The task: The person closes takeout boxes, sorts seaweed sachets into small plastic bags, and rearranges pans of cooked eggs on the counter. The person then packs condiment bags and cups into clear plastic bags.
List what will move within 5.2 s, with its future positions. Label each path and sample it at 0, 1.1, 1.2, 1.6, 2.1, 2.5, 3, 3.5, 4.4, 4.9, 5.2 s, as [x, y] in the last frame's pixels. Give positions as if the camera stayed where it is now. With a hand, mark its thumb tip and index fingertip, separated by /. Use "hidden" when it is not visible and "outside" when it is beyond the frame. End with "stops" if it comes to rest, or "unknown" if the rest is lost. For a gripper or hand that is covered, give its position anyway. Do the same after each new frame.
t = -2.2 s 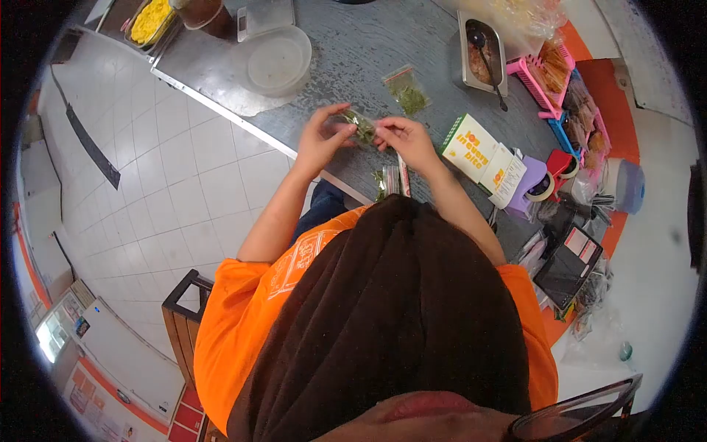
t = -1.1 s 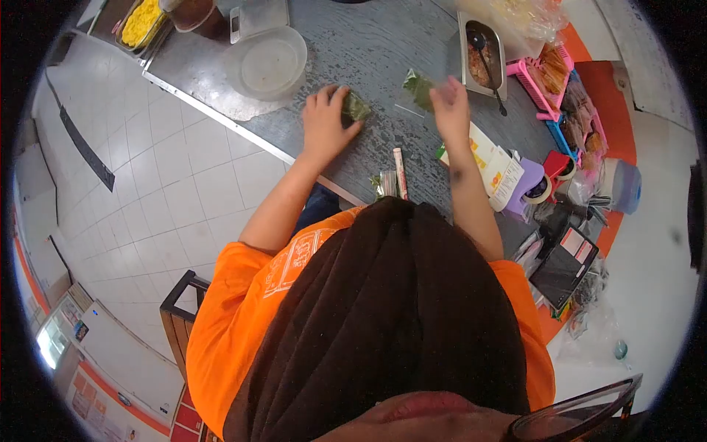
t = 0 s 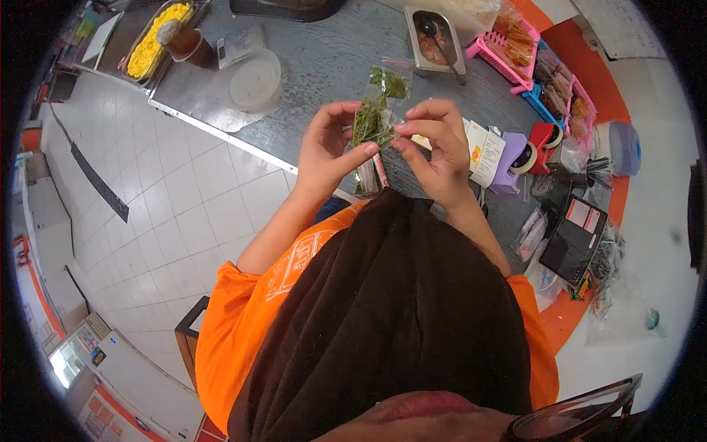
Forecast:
green seaweed sachet: [372, 122] [347, 105] [347, 105] [347, 105] [347, 105] [347, 105] [347, 120] [428, 128] [419, 117] [429, 168] [390, 157]
green seaweed sachet: [366, 180] [364, 160] [360, 152] [378, 151] [365, 146] [337, 119] [341, 123] [420, 127] [414, 106] [447, 144] [504, 93]
small takeout box with receipt: [484, 154] [484, 154] [484, 154] [484, 154] [484, 154] [484, 154] [484, 154] [478, 147] [457, 138] stops
left hand: [377, 148]/[357, 106] [358, 179]/[351, 155] [354, 172]/[348, 145] [363, 177]/[358, 150] [351, 160]/[349, 144] [341, 123]/[330, 96] [361, 125]/[357, 114] [430, 141]/[438, 117] [444, 89]/[438, 94] [457, 127]/[463, 148] [402, 112]/[415, 133]
right hand: [396, 144]/[399, 126] [365, 174]/[369, 146] [374, 165]/[375, 135] [407, 164]/[411, 157] [399, 161]/[403, 139] [392, 164]/[394, 147] [408, 182]/[409, 168] [477, 175]/[481, 128] [456, 144]/[492, 112] [456, 161]/[467, 143] [509, 112]/[525, 97]

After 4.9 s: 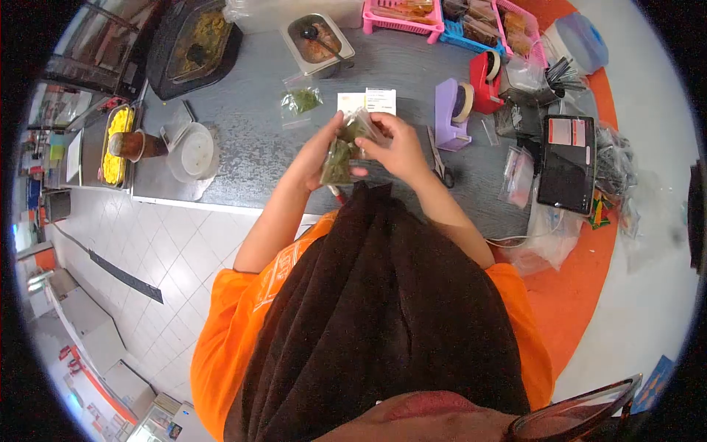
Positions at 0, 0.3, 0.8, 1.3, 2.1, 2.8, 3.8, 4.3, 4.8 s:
green seaweed sachet: [336, 164] [304, 169] hidden hidden hidden [342, 129] [349, 115] stops
green seaweed sachet: [359, 130] [387, 51] [451, 118] [456, 157] [431, 117] [347, 122] [349, 112] stops
left hand: [339, 113]/[365, 128] [292, 127]/[316, 137] [366, 157]/[363, 122] [376, 153]/[382, 121] [359, 151]/[345, 128] [342, 126]/[325, 107] [355, 104]/[346, 94] stops
right hand: [358, 145]/[366, 121] [387, 67]/[397, 42] [448, 130]/[457, 112] [457, 168]/[464, 150] [437, 129]/[445, 117] [349, 104]/[337, 101] [410, 138]/[401, 128] [406, 145]/[394, 130] [408, 153]/[397, 136]

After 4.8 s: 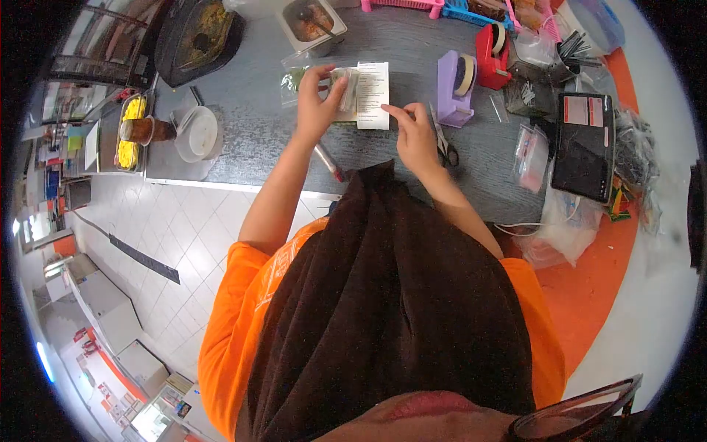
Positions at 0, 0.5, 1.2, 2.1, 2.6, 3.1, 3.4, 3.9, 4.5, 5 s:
white marker with red cap: [329, 161] [329, 161] [320, 159] [408, 139] [412, 140] [421, 106] stops
clear plastic carrier bag: hidden hidden hidden hidden hidden hidden hidden [569, 231] [575, 241] [581, 265]
left hand: [344, 81]/[333, 69] [338, 82]/[327, 69] [318, 172]/[314, 157] [364, 129]/[368, 133] [364, 126]/[366, 133] [364, 149]/[367, 148] [394, 177]/[397, 177] [519, 262]/[532, 255] [545, 263]/[561, 253] [586, 268]/[587, 258]
right hand: [401, 126]/[387, 108] [405, 124]/[403, 113] [343, 185]/[346, 174] [396, 138]/[393, 121] [399, 140]/[398, 124] [421, 121]/[420, 103] [511, 166]/[513, 160] [572, 243]/[575, 241] [591, 247]/[591, 245] [590, 270]/[595, 271]

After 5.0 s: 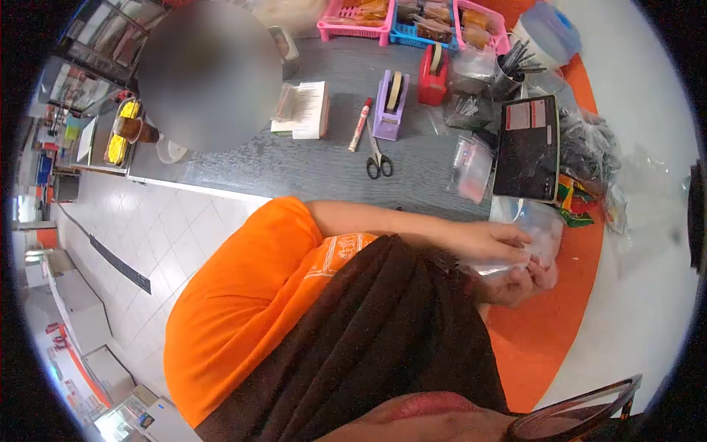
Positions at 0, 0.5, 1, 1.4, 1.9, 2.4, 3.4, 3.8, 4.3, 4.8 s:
clear plastic carrier bag: [514, 256] [447, 234] [438, 189] [402, 186] [341, 161] [249, 139] [223, 125] [246, 192] [266, 199] [248, 166]
clear plastic wrapper bag: hidden [449, 241] [444, 202] [415, 192] [386, 180] [411, 165] [559, 117] [349, 163] stops
left hand: [519, 258]/[524, 251] [420, 231]/[428, 192] [389, 208]/[403, 170] [369, 147]/[381, 142] [299, 143]/[307, 152] [204, 121]/[217, 83] [185, 183]/[190, 144] [215, 201]/[243, 178] [232, 209]/[250, 200] [246, 181]/[240, 170]
right hand: [518, 255]/[525, 255] [498, 235]/[496, 229] [479, 209]/[473, 206] [437, 206]/[435, 211] [382, 149]/[396, 111] [386, 186]/[421, 168] [537, 125]/[569, 91] [285, 211]/[280, 193] [298, 210]/[295, 193] [277, 199]/[276, 200]

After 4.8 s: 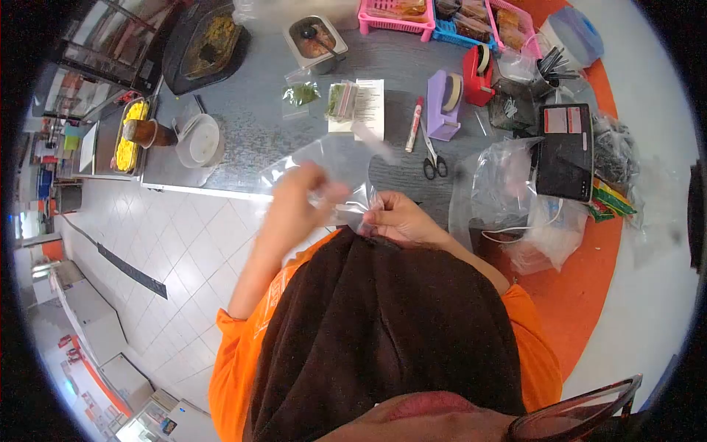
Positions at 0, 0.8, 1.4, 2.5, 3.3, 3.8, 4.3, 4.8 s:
clear plastic carrier bag: [329, 177] [381, 184] [382, 229] [373, 242] [404, 255] [375, 244] [382, 210] [336, 148]
left hand: [330, 194]/[322, 182] [364, 207]/[364, 200] [320, 220]/[311, 234] [327, 227]/[320, 220] [338, 248]/[336, 237] [326, 249]/[313, 248] [250, 218]/[242, 227] [218, 160]/[215, 154]
right hand: [369, 213]/[366, 213] [379, 203]/[389, 210] [448, 213]/[447, 227] [417, 242]/[438, 234] [475, 267]/[446, 253] [431, 275]/[413, 260] [512, 236]/[535, 172] [485, 181]/[479, 157]

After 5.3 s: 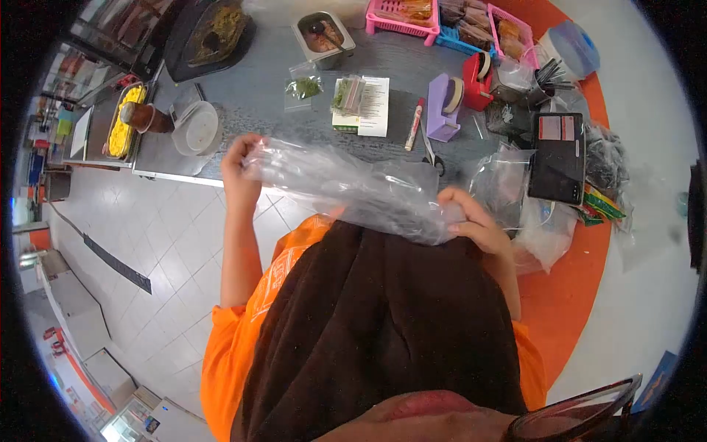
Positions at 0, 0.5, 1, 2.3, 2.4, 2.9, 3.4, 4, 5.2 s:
green seaweed sachet: [348, 96] [348, 96] [348, 96] [348, 96] [348, 96] [348, 96] [348, 96] [348, 96] [394, 150]
green seaweed sachet: [349, 94] [349, 94] [349, 94] [349, 94] [349, 94] [349, 94] [349, 94] [349, 94] [395, 148]
small takeout box with receipt: [361, 104] [361, 104] [361, 104] [361, 104] [361, 104] [361, 104] [361, 104] [361, 104] [405, 151]
takeout box with yellow lettering: [346, 129] [346, 129] [346, 129] [346, 129] [346, 129] [346, 129] [346, 129] [346, 129] [396, 185]
clear plastic carrier bag: [353, 190] [400, 188] [363, 193] [392, 167] [389, 161] [382, 171] [384, 172] [376, 176] [360, 174]
small translucent plastic packet: [516, 75] [516, 75] [516, 75] [516, 75] [516, 75] [516, 75] [529, 61] [389, 175] hidden
left hand: [267, 154]/[263, 152] [324, 214]/[329, 200] [288, 197]/[293, 183] [348, 177]/[346, 175] [344, 172]/[341, 172] [333, 169]/[319, 159] [332, 182]/[325, 175] [327, 174]/[322, 167] [398, 147]/[380, 134]
right hand: [450, 222]/[448, 206] [472, 171]/[478, 161] [444, 186]/[451, 169] [443, 152]/[455, 143] [415, 164]/[425, 151] [522, 82]/[531, 75] [546, 62]/[547, 63] [396, 186]/[396, 178] [410, 148]/[416, 130]

